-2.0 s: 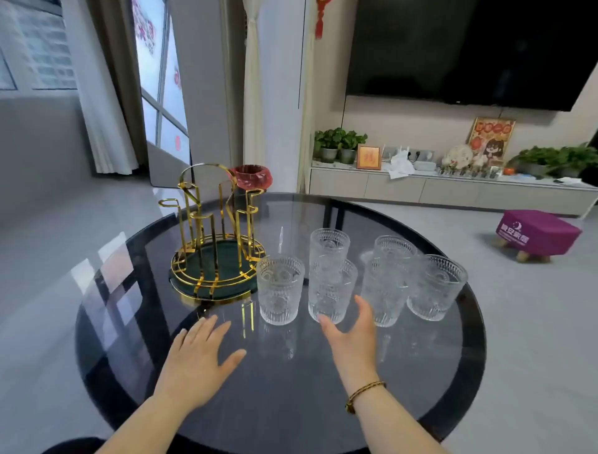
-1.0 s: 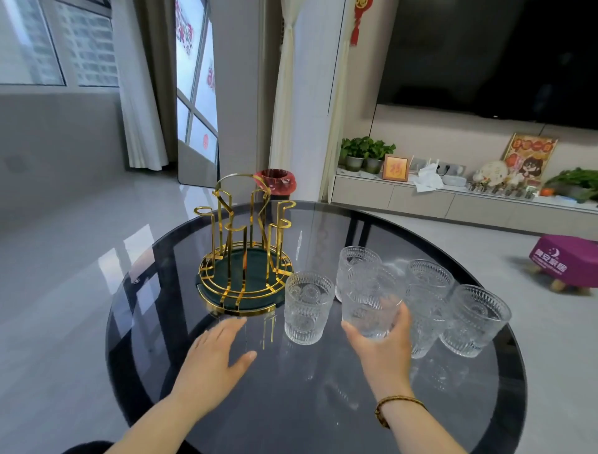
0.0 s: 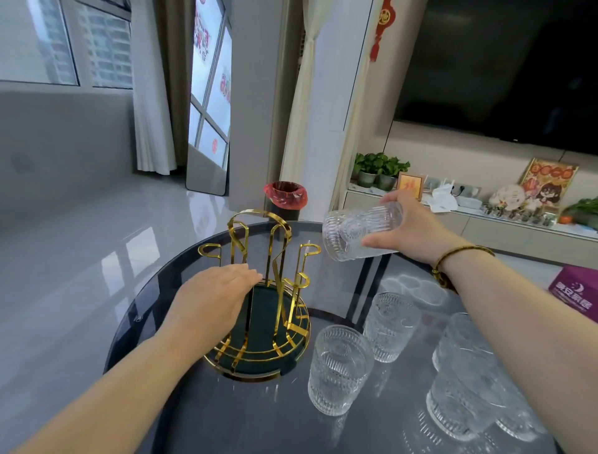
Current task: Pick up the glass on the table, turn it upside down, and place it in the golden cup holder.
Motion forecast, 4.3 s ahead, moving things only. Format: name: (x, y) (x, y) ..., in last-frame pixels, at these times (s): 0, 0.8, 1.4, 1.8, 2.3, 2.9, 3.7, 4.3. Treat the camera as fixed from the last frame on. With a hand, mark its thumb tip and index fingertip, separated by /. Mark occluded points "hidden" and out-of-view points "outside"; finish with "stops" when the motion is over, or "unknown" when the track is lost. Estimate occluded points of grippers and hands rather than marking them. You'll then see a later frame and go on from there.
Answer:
clear ribbed glass: (362, 232) (302, 273) (315, 287) stops
clear ribbed glass: (339, 370) (339, 370) (339, 370) (339, 370) (335, 362) (384, 349) (338, 188) (298, 218)
left hand: (245, 279)/(266, 254) (239, 297)/(251, 276) (242, 287)/(255, 264) (296, 311)/(294, 272) (300, 303)/(313, 277) (292, 318)/(313, 287) (258, 302)/(257, 257) (255, 298)/(255, 258)
right hand: (358, 239)/(374, 198) (292, 278)/(290, 233) (297, 272)/(308, 221) (356, 352)/(389, 299) (305, 394)/(359, 340) (361, 384)/(398, 337) (333, 187)/(364, 156) (283, 216)/(305, 178)

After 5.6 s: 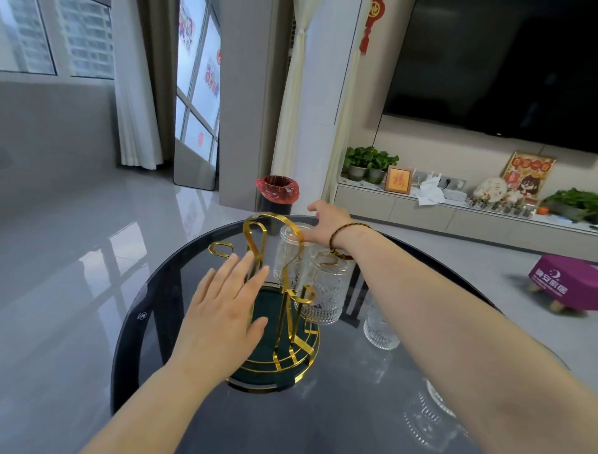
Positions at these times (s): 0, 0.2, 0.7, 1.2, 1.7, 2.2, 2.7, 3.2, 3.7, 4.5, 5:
clear ribbed glass: (535, 379) (535, 379) (535, 379) (521, 369) (568, 368) (456, 250) (326, 188) (274, 194) (262, 196) (253, 246) (252, 246)
left hand: (269, 301)/(264, 247) (286, 321)/(280, 277) (369, 414)/(357, 363) (367, 415)/(355, 369) (361, 413)/(350, 365) (252, 384)/(244, 337) (242, 371)/(226, 326) (220, 385)/(214, 325) (219, 380)/(214, 323) (227, 374)/(217, 320) (235, 356)/(215, 320)
right hand: (287, 235)/(305, 206) (336, 230)/(346, 208) (508, 397)/(536, 379) (487, 379)/(560, 379) (531, 380)/outside (449, 280)/(492, 233) (321, 200)/(344, 153) (270, 203)/(274, 152) (257, 198)/(257, 153) (247, 250)/(240, 213) (247, 250)/(240, 212)

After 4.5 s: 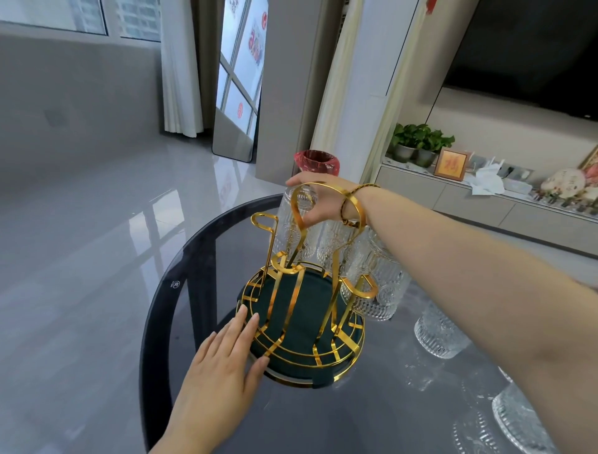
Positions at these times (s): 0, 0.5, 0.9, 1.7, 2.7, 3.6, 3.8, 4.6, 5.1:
clear ribbed glass: (525, 418) (525, 418) (525, 418) (525, 418) (535, 397) (441, 316) (399, 289) (348, 320) (350, 318)
left hand: (263, 370)/(252, 302) (270, 343)/(250, 300) (269, 344)/(251, 301) (356, 414)/(315, 378) (394, 445)/(393, 393) (273, 384)/(260, 332) (272, 381)/(258, 330) (271, 373)/(257, 326) (282, 404)/(288, 393)
right hand: (290, 225)/(285, 183) (290, 225)/(285, 181) (291, 223)/(288, 176) (580, 366)/outside (509, 426)/(565, 408) (451, 335)/(487, 248) (398, 299)/(419, 214) (332, 310)/(335, 250) (426, 327)/(442, 283)

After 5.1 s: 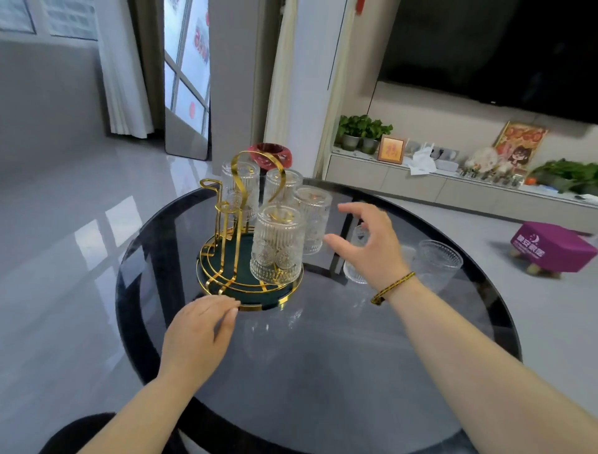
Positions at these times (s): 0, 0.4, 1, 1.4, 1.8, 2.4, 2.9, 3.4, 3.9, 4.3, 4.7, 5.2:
clear ribbed glass: (435, 265) (435, 265) (431, 265) (437, 255) (392, 177) (240, 173) (227, 223) (224, 231) stops
clear ribbed glass: (360, 259) (360, 259) (360, 259) (360, 259) (360, 259) (360, 259) (360, 259) (360, 259) (360, 259) (360, 259) (368, 250) (374, 248)
left hand: (234, 308)/(239, 304) (309, 320)/(308, 298) (316, 327)/(312, 301) (315, 325)/(311, 301) (273, 323)/(279, 304) (212, 300)/(208, 263) (206, 302)/(206, 264) (207, 300)/(206, 264) (239, 331)/(253, 312) (313, 326)/(314, 300) stops
right hand: (322, 235)/(333, 207) (408, 284)/(441, 270) (405, 278)/(448, 276) (412, 271)/(450, 255) (389, 212)/(422, 151) (241, 179)/(248, 118) (217, 228)/(218, 180) (211, 225)/(211, 184) (280, 198)/(283, 167) (368, 266)/(402, 246) (347, 268)/(390, 252) (359, 268)/(384, 249)

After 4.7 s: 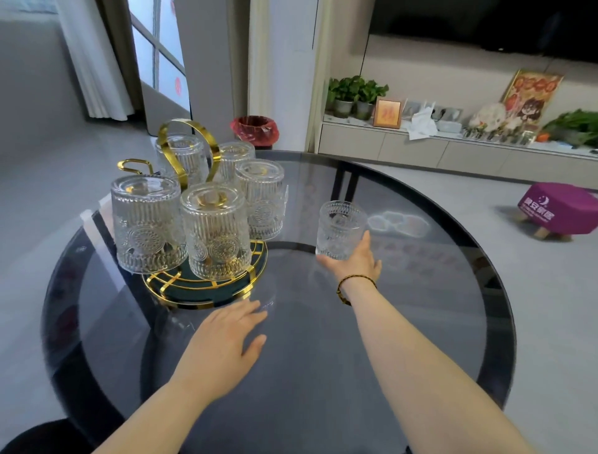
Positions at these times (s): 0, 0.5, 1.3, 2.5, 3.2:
clear ribbed glass: (339, 230) (341, 228) (172, 105) (118, 177) (122, 192)
left hand: (268, 327)/(271, 296) (265, 325)/(270, 297) (140, 306)/(134, 259) (136, 301)/(142, 262) (135, 302)/(140, 261)
right hand: (315, 252)/(366, 230) (324, 252)/(355, 228) (171, 127)/(191, 50) (105, 181)/(105, 130) (96, 191)/(118, 145)

